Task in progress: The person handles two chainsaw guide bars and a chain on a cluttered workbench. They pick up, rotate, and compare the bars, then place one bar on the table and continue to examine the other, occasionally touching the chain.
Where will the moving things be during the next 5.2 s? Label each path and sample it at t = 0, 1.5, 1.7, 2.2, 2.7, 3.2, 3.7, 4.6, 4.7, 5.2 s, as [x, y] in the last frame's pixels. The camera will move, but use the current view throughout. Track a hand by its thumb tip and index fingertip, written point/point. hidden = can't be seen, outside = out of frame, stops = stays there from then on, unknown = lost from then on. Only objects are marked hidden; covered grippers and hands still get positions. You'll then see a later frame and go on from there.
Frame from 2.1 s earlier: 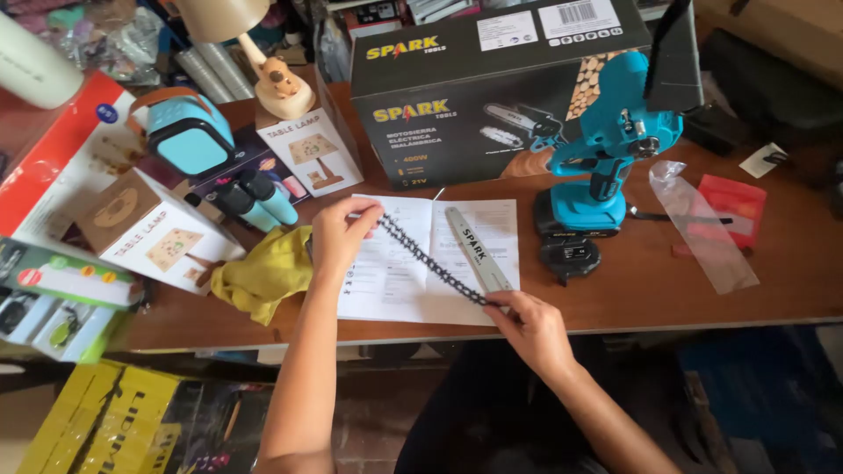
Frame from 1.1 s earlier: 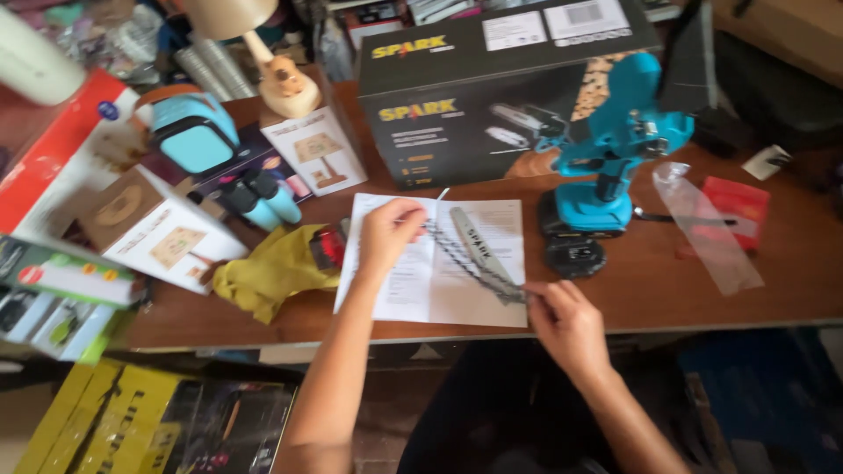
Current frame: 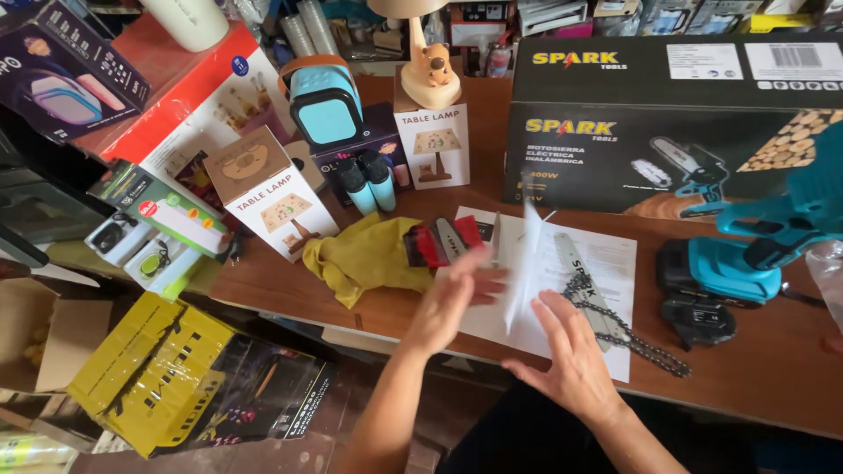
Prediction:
short SPARK guide bar with fitted chain: [449, 241] [443, 226] [467, 232] [572, 322] [588, 308] [589, 309] [578, 313] [596, 286] [592, 284] [588, 286]
white instruction manual: [537, 283] [537, 284] [542, 300] [574, 312] stops
left hand: [468, 281]/[493, 251] [450, 194]/[438, 179] [475, 192]/[462, 173] [600, 292]/[588, 267] [579, 283]/[575, 277] [583, 281]/[577, 270] [585, 307]/[567, 279] [588, 266]/[571, 249] stops
right hand: [504, 365]/[537, 302] [513, 344]/[521, 301] [512, 354]/[511, 324] [576, 357]/[577, 347] [601, 346]/[599, 342] [603, 347]/[599, 343] [595, 357]/[595, 346] [642, 346]/[643, 332] [646, 347]/[644, 335] [640, 365]/[626, 351]

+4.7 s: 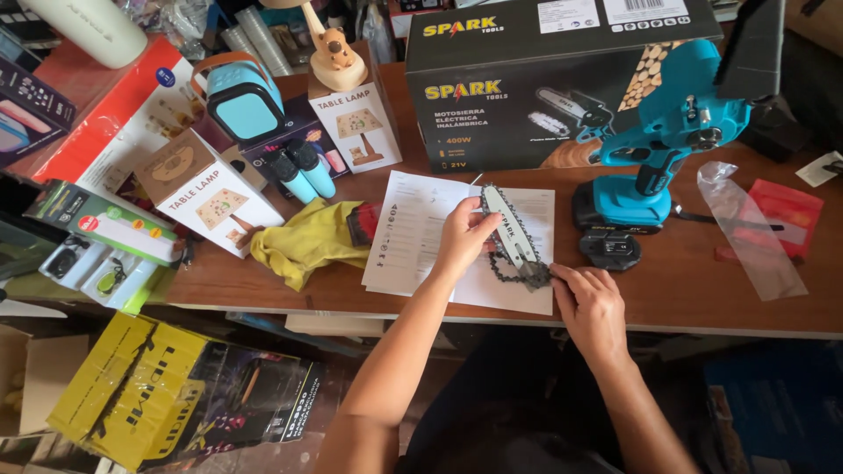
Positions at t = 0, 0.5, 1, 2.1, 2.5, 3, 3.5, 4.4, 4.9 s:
short SPARK guide bar with fitted chain: [510, 233] [509, 236] [511, 237] [522, 242] [546, 258] [566, 258] [589, 255] [594, 265] [598, 266]
left hand: [499, 213]/[485, 203] [499, 215]/[489, 206] [477, 202]/[477, 194] [525, 214]/[522, 196] [537, 236]/[541, 211] [543, 261]/[548, 245] [552, 279]/[556, 258] [563, 301]/[556, 295] [570, 309]/[566, 298]
right hand: [557, 280]/[554, 269] [552, 296]/[539, 285] [552, 293]/[538, 283] [549, 282]/[559, 250] [545, 268]/[546, 255] [561, 269]/[565, 253] [587, 269]/[596, 255] [599, 281]/[612, 266] [603, 281]/[616, 269]

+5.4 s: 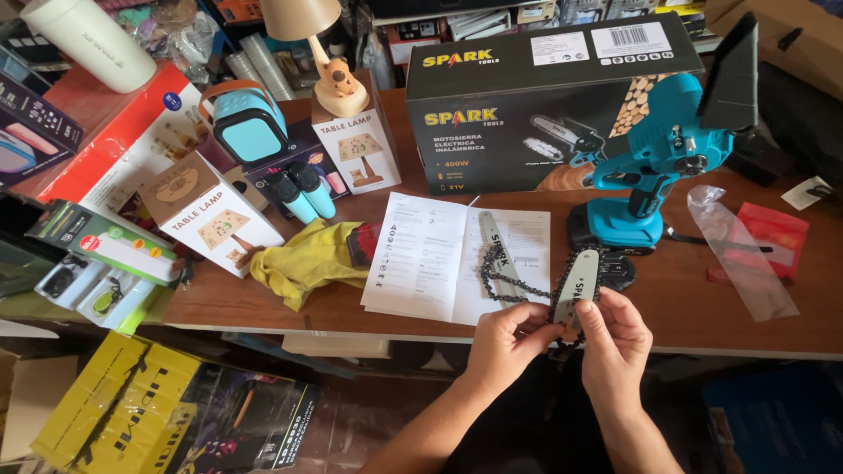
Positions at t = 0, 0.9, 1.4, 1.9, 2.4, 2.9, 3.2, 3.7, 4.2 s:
short SPARK guide bar with fitted chain: [577, 292] [509, 255] [450, 249] [396, 253] stops
left hand: [562, 331]/[556, 323] [515, 303]/[509, 295] [457, 285]/[456, 275] [392, 270]/[380, 261] [392, 275]/[382, 274] [428, 271]/[415, 260] [480, 282]/[474, 252] [503, 276]/[495, 234] [483, 231]/[499, 214]
right hand: [584, 306]/[595, 292] [534, 310]/[539, 287] [486, 334]/[485, 316] [526, 293]/[531, 273] [530, 200]/[555, 149] [522, 223]/[542, 174] [517, 291]/[524, 269] [525, 295]/[531, 283] [519, 297]/[528, 272]

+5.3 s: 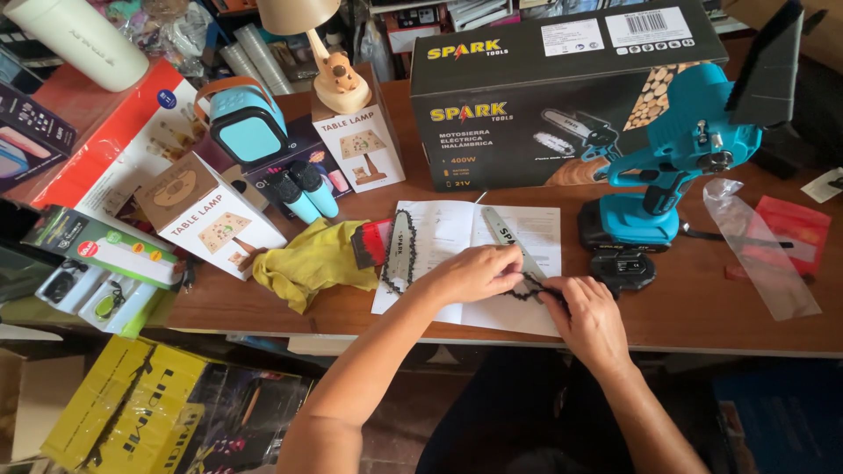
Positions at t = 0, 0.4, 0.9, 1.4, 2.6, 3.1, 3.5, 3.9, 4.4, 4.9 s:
long black saw chain: [529, 290] [542, 287] [537, 277] [534, 264] [523, 248] stops
left hand: [517, 281]/[513, 276] [526, 268]/[521, 263] [503, 249]/[506, 236] [493, 224]/[497, 211] [482, 206]/[479, 191] [488, 204]/[491, 197] [489, 202]/[491, 195] [492, 199]/[492, 198] [490, 197]/[494, 193] [484, 203]/[492, 198]
right hand: [544, 295]/[545, 285] [557, 296]/[563, 284] [606, 284]/[602, 287] [588, 287]/[587, 281] [566, 297]/[572, 288] [563, 294]/[560, 288] [565, 297]/[558, 281] [567, 296]/[559, 276] [566, 296]/[562, 279] [536, 293]/[548, 272]

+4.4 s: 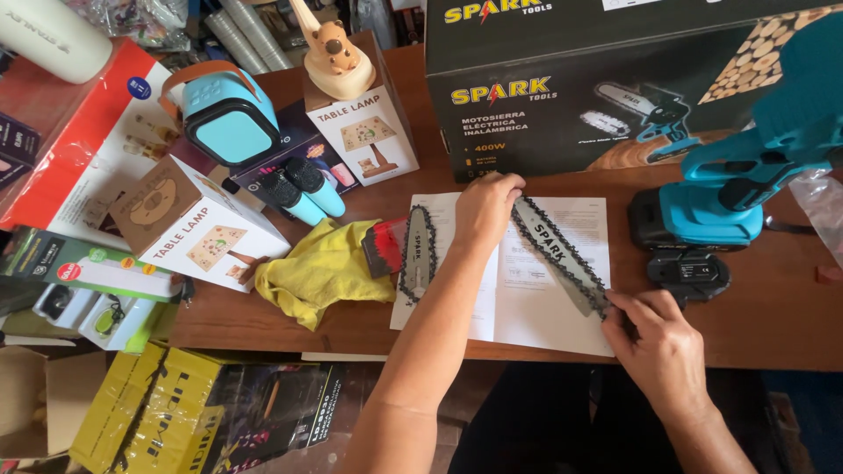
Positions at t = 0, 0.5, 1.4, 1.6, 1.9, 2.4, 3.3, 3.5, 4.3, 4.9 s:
long SPARK guide bar: [558, 254] [558, 254] [558, 254] [558, 254] [565, 265] [566, 271] [565, 268] [561, 264] [555, 258] [555, 256]
left hand: [518, 191]/[523, 186] [511, 199]/[521, 193] [511, 203]/[523, 196] [552, 253]/[558, 239] [553, 280]/[563, 262] [551, 283]/[565, 262] [552, 277]/[566, 256] [540, 232]/[550, 225] [500, 208]/[520, 185] [510, 214]/[519, 186]
right hand: [617, 315]/[612, 294] [582, 314]/[596, 288] [601, 311]/[604, 300] [604, 310]/[607, 303] [591, 322]/[592, 310] [586, 323]/[596, 320] [561, 308]/[591, 263] [570, 310]/[588, 271] [561, 319]/[563, 280] [561, 318]/[564, 282]

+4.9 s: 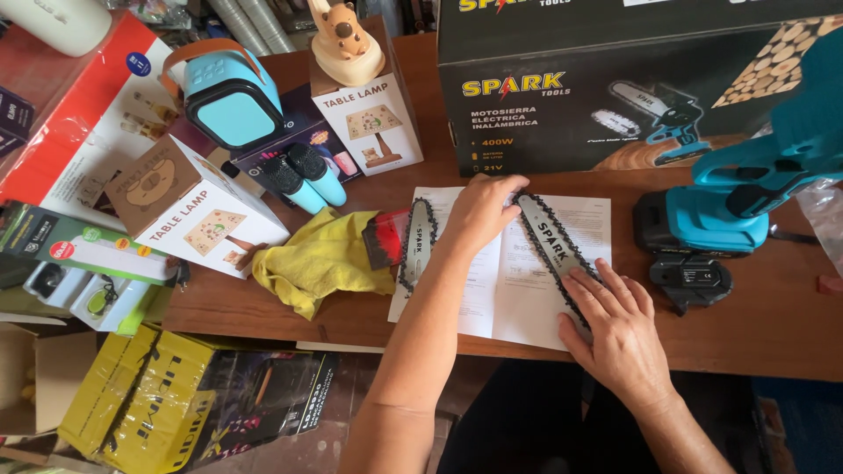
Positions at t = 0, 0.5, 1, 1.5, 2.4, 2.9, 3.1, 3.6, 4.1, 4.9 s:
left hand: [515, 210]/[526, 182] [513, 208]/[529, 180] [513, 217]/[546, 190] [513, 217]/[554, 180] [523, 224]/[566, 191] [526, 228]/[563, 198] [524, 227]/[562, 198] [531, 253]/[551, 225] [534, 256]/[551, 230] [541, 278]/[564, 241]
right hand: [563, 316]/[568, 280] [575, 320]/[585, 286] [539, 294]/[582, 226] [535, 280]/[576, 219] [540, 278]/[582, 222] [542, 277]/[582, 224] [543, 277]/[584, 222] [545, 277]/[583, 224] [542, 288]/[589, 222] [569, 304]/[626, 235]

